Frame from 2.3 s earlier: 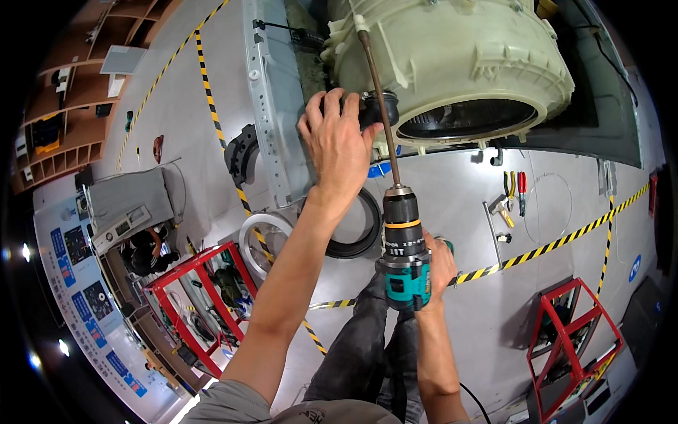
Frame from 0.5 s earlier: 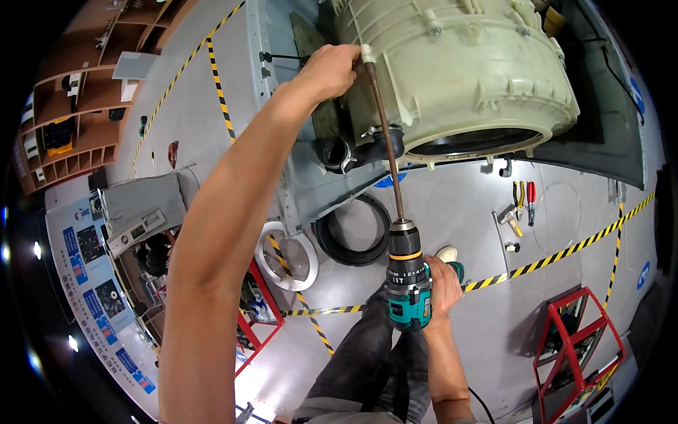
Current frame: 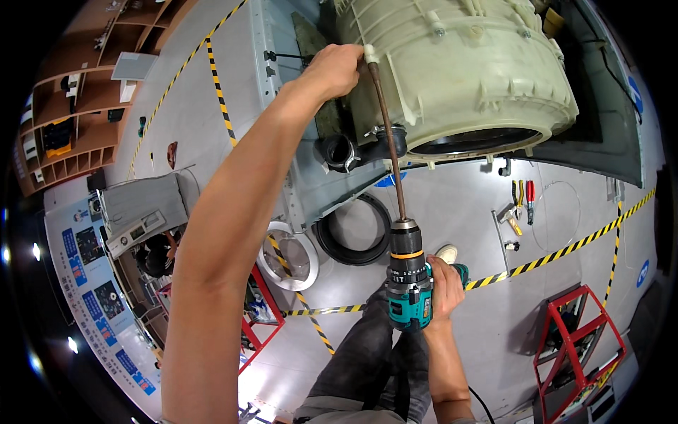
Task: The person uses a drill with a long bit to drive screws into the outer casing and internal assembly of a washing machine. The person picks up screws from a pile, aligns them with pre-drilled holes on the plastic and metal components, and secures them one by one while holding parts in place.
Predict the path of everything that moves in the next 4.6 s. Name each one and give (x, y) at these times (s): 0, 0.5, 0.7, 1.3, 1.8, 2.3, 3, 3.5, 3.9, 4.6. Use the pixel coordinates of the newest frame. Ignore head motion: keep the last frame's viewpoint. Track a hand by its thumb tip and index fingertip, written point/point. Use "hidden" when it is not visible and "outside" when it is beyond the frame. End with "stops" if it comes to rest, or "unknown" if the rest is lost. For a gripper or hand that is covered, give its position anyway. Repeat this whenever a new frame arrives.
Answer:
teal cordless drill with long bit: (409, 283) (410, 280) (413, 282) (415, 281) (418, 277) (437, 314) (472, 341) (404, 268) (396, 263) (391, 260)
black rubber hose: (361, 151) (361, 151) (361, 151) (361, 151) (361, 151) (361, 151) (370, 165) (375, 158) (372, 160) (377, 157)
left hand: (351, 72)/(358, 62) (352, 73)/(360, 62) (350, 72)/(365, 62) (352, 71)/(359, 61) (352, 69)/(363, 58) (347, 77)/(342, 66) (392, 214)/(379, 187) (395, 220)/(388, 191) (392, 218)/(390, 193) (405, 223)/(413, 203)
right hand: (421, 274)/(434, 259) (424, 273)/(438, 255) (424, 275)/(438, 258) (424, 272)/(437, 257) (428, 275)/(442, 257) (448, 304)/(463, 286) (455, 339)/(467, 324) (399, 282)/(413, 263) (389, 274)/(403, 258) (385, 263)/(394, 248)

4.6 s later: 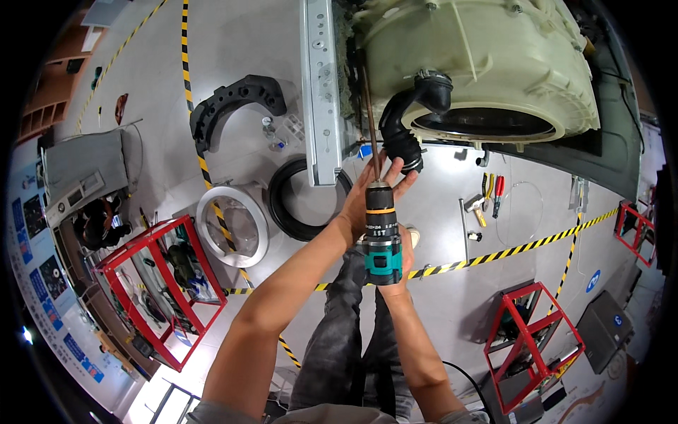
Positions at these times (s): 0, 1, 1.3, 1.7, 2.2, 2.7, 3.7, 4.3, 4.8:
teal cordless drill with long bit: (382, 238) (375, 242) (366, 266) (425, 313) (490, 317) (466, 312) (441, 263) (433, 264) (430, 259)
left hand: (398, 197)/(417, 174) (374, 224)/(374, 193) (356, 238)/(345, 206) (387, 230)/(376, 204) (518, 17)/outside outside (551, 103)/(562, 125) (547, 116)/(567, 123) (544, 123)/(572, 119)
right hand: (374, 242)/(388, 224) (384, 243)/(398, 225) (380, 272)/(393, 248) (424, 324)/(440, 309) (479, 331)/(486, 326) (455, 322)/(461, 319) (438, 263)/(437, 257) (432, 253)/(429, 248) (429, 253)/(426, 249)

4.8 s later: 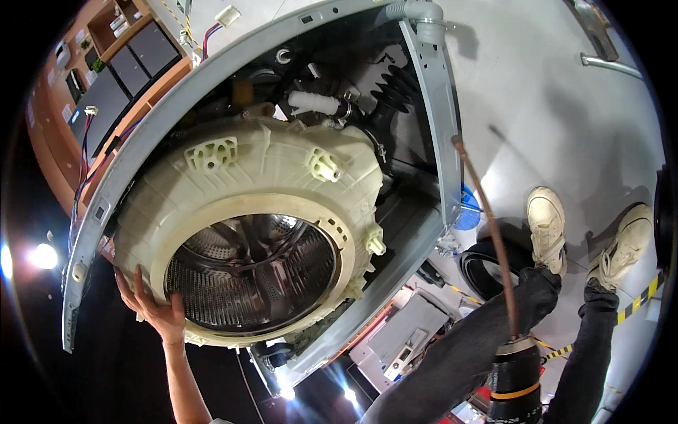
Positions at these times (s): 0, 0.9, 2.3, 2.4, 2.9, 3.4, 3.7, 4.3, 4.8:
teal cordless drill with long bit: (516, 397) outside hidden hidden hidden hidden hidden hidden hidden
silver screw: hidden hidden hidden hidden hidden hidden hidden (450, 248) (447, 209)
left hand: (178, 290)/(135, 266) (172, 285)/(129, 262) (277, 370)/(251, 357) (359, 398)/(349, 385) (465, 312)/(465, 309) (472, 256)/(469, 249) (461, 254)/(465, 251) (442, 246)/(447, 243) (434, 213)/(442, 208)
right hand: (496, 392)/(501, 381) (551, 412)/(555, 407) unknown

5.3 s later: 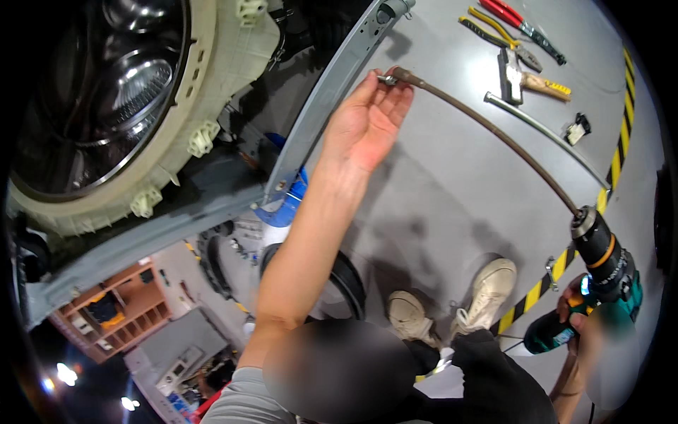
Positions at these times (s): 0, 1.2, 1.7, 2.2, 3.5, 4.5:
teal cordless drill with long bit: (610, 284) (518, 213) (447, 220) (413, 224) (362, 246) (321, 248)
silver screw: (387, 79) (300, 96) (274, 93) (254, 95) (224, 96) hidden
left hand: (366, 75)/(376, 74) (299, 99)/(307, 96) (269, 95)/(279, 93) (246, 96)/(256, 92) (219, 100)/(225, 92) (223, 109)/(238, 100)
right hand: (572, 317)/(577, 279) (508, 248)/(491, 231) (430, 250)/(420, 242) (406, 243)/(399, 229) (357, 251)/(351, 225) (348, 240)/(353, 220)

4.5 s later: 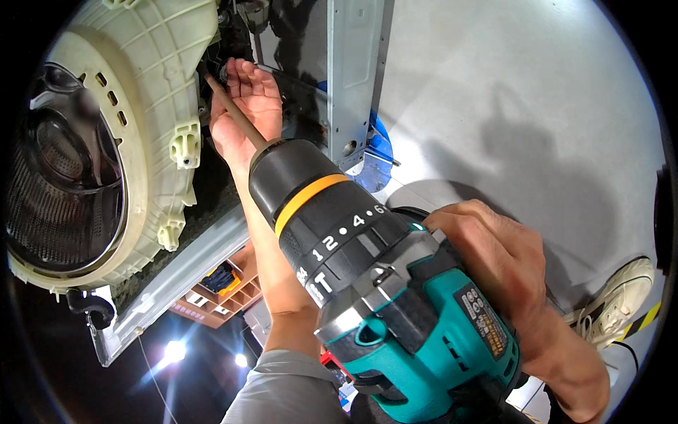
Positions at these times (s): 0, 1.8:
teal cordless drill with long bit: (376, 297) (363, 273)
left hand: (219, 83)/(230, 65) (202, 113)/(204, 100)
right hand: (430, 273)/(440, 233) (378, 304)/(404, 233)

